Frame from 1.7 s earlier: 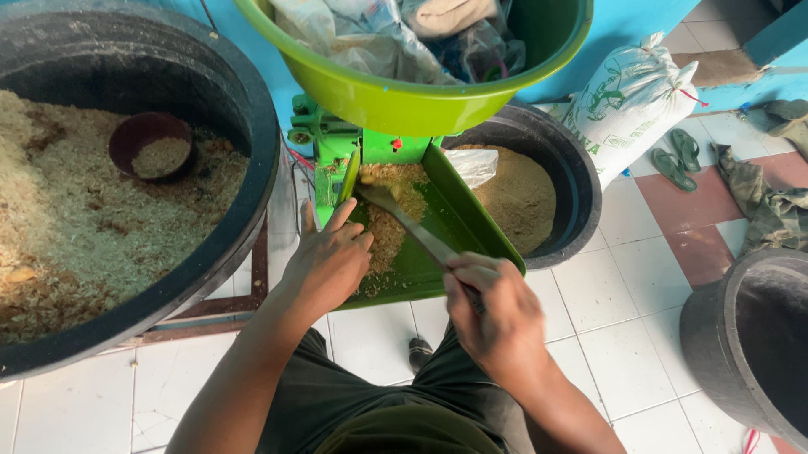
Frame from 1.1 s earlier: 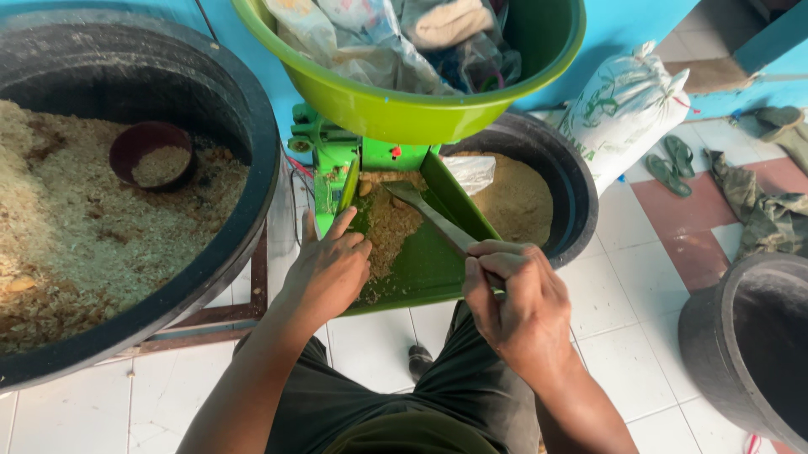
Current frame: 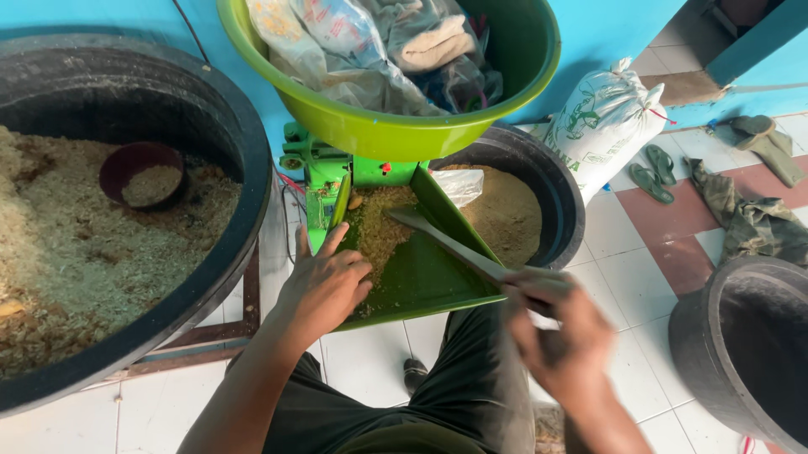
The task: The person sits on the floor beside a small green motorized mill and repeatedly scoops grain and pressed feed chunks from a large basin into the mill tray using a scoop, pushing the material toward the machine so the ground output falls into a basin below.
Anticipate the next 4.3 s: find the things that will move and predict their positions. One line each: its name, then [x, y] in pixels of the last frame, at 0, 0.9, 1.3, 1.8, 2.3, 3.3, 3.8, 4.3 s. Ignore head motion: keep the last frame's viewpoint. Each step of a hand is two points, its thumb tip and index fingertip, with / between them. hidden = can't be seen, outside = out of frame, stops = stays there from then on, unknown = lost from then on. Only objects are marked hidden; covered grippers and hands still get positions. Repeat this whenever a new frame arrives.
wooden spatula: [465, 255] [476, 259] [408, 249] [405, 241] [442, 241] [470, 265] [417, 238] [437, 258]
left hand: [365, 286]/[364, 273] [347, 291]/[345, 286] [341, 290]/[346, 276] [334, 283]/[335, 283] [368, 280]/[367, 280] [342, 254]/[351, 233] [352, 261]/[362, 239] [359, 268]/[366, 246]
right hand: [514, 296]/[532, 290] [524, 306]/[540, 298] [432, 297]/[444, 292] [429, 291]/[439, 283] [483, 289]/[494, 280] [532, 304]/[551, 293] [445, 282]/[455, 275] [480, 302]/[493, 295]

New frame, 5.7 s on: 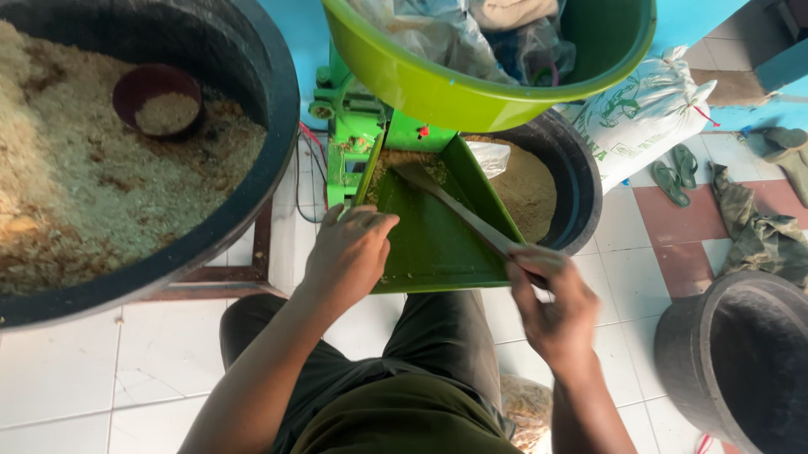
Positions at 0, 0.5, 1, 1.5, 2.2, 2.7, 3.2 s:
wooden spatula: [467, 217] [459, 213] [468, 294] [450, 209] [470, 202] [471, 199] [485, 238]
left hand: [385, 241]/[394, 220] [371, 231]/[382, 206] [350, 216]/[349, 183] [348, 219]/[353, 187] [356, 221]/[359, 189] [357, 222]/[361, 189] [343, 243]/[344, 217]
right hand: [511, 268]/[524, 261] [494, 262]/[505, 257] [529, 328]/[554, 316] [475, 255]/[482, 249] [508, 255]/[516, 248] [521, 251]/[530, 244] [567, 273]/[579, 276]

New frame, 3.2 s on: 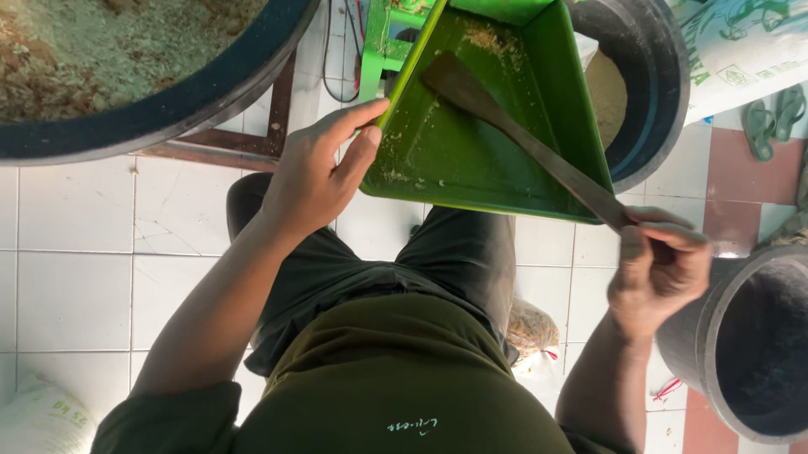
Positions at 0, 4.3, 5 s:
wooden spatula: [549, 161] hidden [556, 121]
left hand: [377, 136]/[384, 101] outside outside

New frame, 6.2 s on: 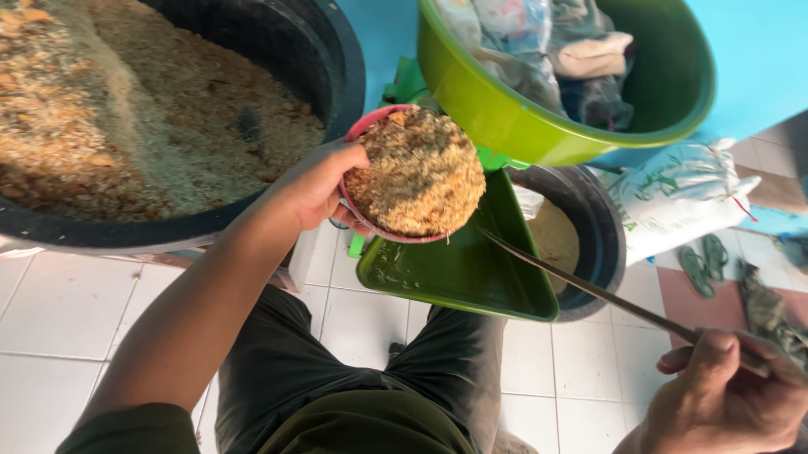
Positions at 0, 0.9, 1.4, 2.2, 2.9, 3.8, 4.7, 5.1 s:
wooden spatula: [612, 299] [669, 303] [628, 287] [590, 264] [591, 248] [534, 228] [521, 231] [523, 219]
small dark red bowl: [407, 174] [463, 202] [472, 210] [478, 191] [476, 204] [310, 114] [257, 128] [257, 128]
left hand: [366, 159]/[385, 159] [450, 227]/[452, 154] [456, 248]/[480, 173] [449, 229]/[488, 164] [446, 240]/[468, 181] [294, 146]/[254, 118] [337, 148]/[347, 136] [404, 241]/[416, 239]
right hand: [714, 346]/[719, 346] outside/[746, 336] [715, 304]/[737, 313] [645, 281]/[683, 294] [622, 263]/[659, 271] [566, 251]/[601, 258] [559, 254]/[589, 258] [576, 242]/[605, 250]

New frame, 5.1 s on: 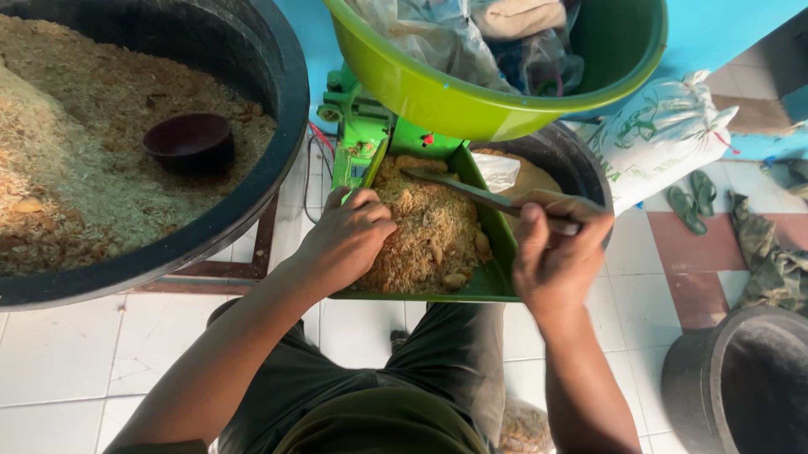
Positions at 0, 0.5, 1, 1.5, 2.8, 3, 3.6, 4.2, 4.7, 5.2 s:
wooden spatula: [486, 198] [495, 208] [496, 214] [488, 212] [471, 215] [469, 224] [447, 206] [449, 210] [485, 228] [495, 220]
small tan feed chunk: hidden hidden hidden hidden [375, 199] [273, 226] hidden hidden hidden hidden
left hand: [375, 235]/[387, 231] [370, 225]/[386, 222] [373, 219]/[399, 200] [382, 225]/[400, 213] [366, 203]/[367, 195] [262, 236]/[257, 227] [158, 330]/[150, 308] [373, 216]/[381, 192] [385, 223]/[398, 198] [399, 223]/[413, 198]
right hand: [543, 215]/[575, 218] [528, 219]/[554, 218] [534, 247]/[565, 251] [528, 251]/[556, 249] [489, 262]/[513, 260] [494, 264]/[517, 265] [483, 248]/[510, 244] [474, 257]/[496, 254] [522, 263]/[545, 262] [536, 256]/[561, 257]

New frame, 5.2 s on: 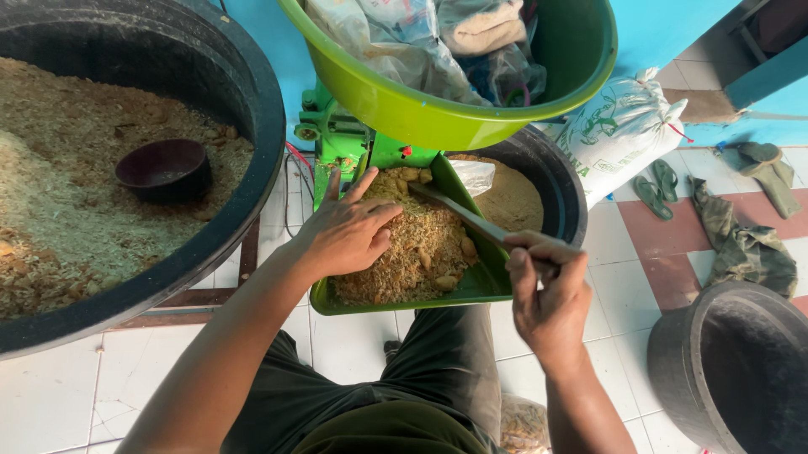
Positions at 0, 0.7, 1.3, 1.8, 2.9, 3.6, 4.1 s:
wooden spatula: [477, 223] [456, 208] [444, 221] [452, 216] [451, 229] [475, 239] [448, 229]
left hand: [384, 234]/[396, 208] [373, 225]/[377, 216] [369, 227]/[376, 220] [371, 227]/[378, 224] [367, 229]/[376, 222] [364, 213]/[376, 205] [369, 186]/[381, 184]
right hand: [519, 254]/[542, 253] [488, 240]/[510, 237] [487, 266]/[507, 266] [496, 248]/[517, 247] [474, 270]/[494, 269] [502, 272]/[526, 270] [481, 267]/[500, 265]

